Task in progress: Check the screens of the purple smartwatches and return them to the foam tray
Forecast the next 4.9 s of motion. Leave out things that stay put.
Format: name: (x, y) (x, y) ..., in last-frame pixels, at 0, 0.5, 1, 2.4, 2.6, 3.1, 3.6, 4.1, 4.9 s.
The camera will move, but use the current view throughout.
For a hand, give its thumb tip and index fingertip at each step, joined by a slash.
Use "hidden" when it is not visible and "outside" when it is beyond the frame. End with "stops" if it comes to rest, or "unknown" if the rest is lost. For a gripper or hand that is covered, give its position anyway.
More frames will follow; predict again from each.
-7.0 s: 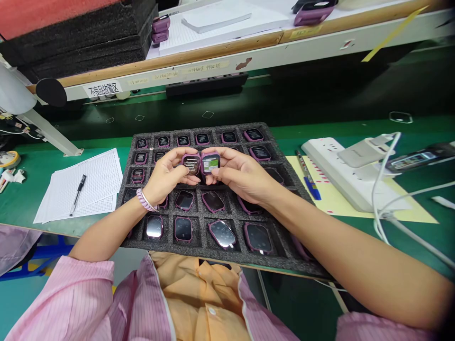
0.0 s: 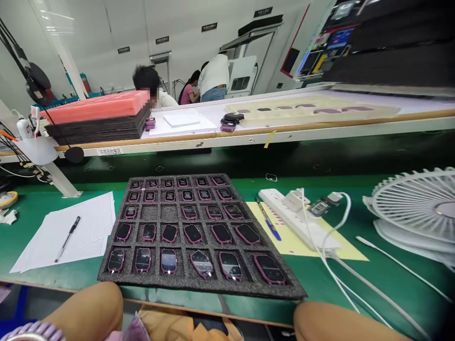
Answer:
purple smartwatch: hidden hidden (145, 171) (176, 191) (176, 191) (174, 187) stops
purple smartwatch: hidden hidden (319, 175) (191, 192) (191, 191) (192, 189) stops

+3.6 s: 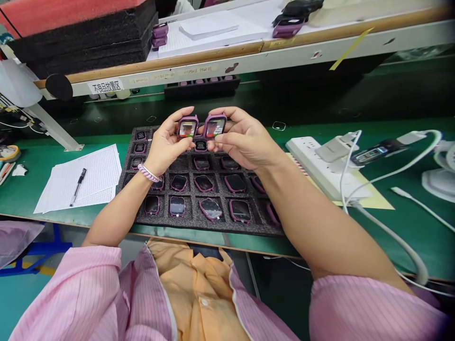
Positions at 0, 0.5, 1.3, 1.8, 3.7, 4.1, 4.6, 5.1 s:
purple smartwatch: (187, 129) (185, 129) (186, 128) (184, 131) (151, 87) (189, 115) (188, 116) (192, 119)
purple smartwatch: (215, 127) (215, 127) (212, 127) (212, 130) (296, 66) (223, 107) (221, 108) (223, 113)
left hand: (200, 140)/(192, 111) (199, 138)/(189, 114) (199, 138)/(188, 114) (198, 135)/(187, 119) (131, 90)/(144, 51) (200, 130)/(194, 96) (201, 130)/(193, 100) (195, 126)/(198, 100)
right hand: (208, 139)/(210, 116) (209, 143)/(211, 115) (207, 144)/(207, 117) (208, 137)/(206, 119) (328, 38)/(278, 58) (217, 121)/(219, 90) (213, 125)/(216, 95) (216, 123)/(218, 98)

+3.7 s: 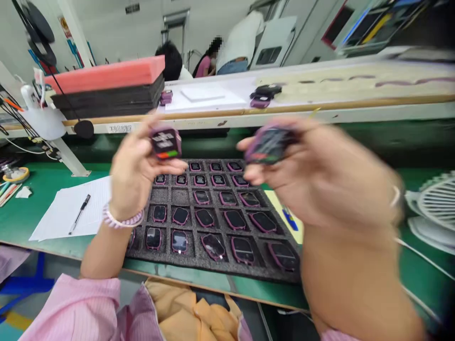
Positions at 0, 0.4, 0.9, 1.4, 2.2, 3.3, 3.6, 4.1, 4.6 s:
purple smartwatch: (166, 144) (192, 160) (192, 161) (196, 164) (195, 165) stops
purple smartwatch: (270, 145) (220, 157) (219, 158) (221, 162) (221, 162) (220, 161) (221, 164) (220, 161) (223, 165)
left hand: (152, 146)/(162, 120) (202, 174)/(197, 146) (203, 173)/(196, 148) (198, 170)/(200, 149) (206, 169)/(202, 154) (203, 170)/(201, 150) (207, 166)/(203, 156) (208, 176)/(202, 153) (212, 166)/(203, 159)
right hand: (286, 136)/(258, 136) (216, 168)/(216, 143) (213, 172)/(215, 147) (216, 170)/(216, 149) (212, 168)/(215, 151) (210, 176)/(216, 150) (213, 161)/(217, 154) (210, 177)/(216, 151) (215, 161)/(218, 156)

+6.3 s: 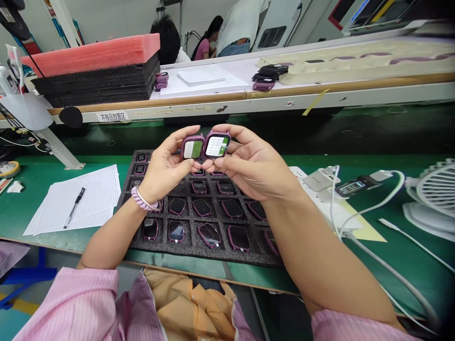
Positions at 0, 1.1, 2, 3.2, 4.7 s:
purple smartwatch: (216, 145) (220, 147) (222, 148) (221, 147) (224, 151)
left hand: (205, 163)/(198, 130) (201, 159)/(203, 132) (202, 159)/(202, 132) (197, 167)/(205, 129) (188, 144)/(196, 134)
right hand: (208, 165)/(213, 132) (210, 152)/(216, 136) (207, 162)/(217, 136) (212, 149)/(215, 134) (212, 144)/(220, 138)

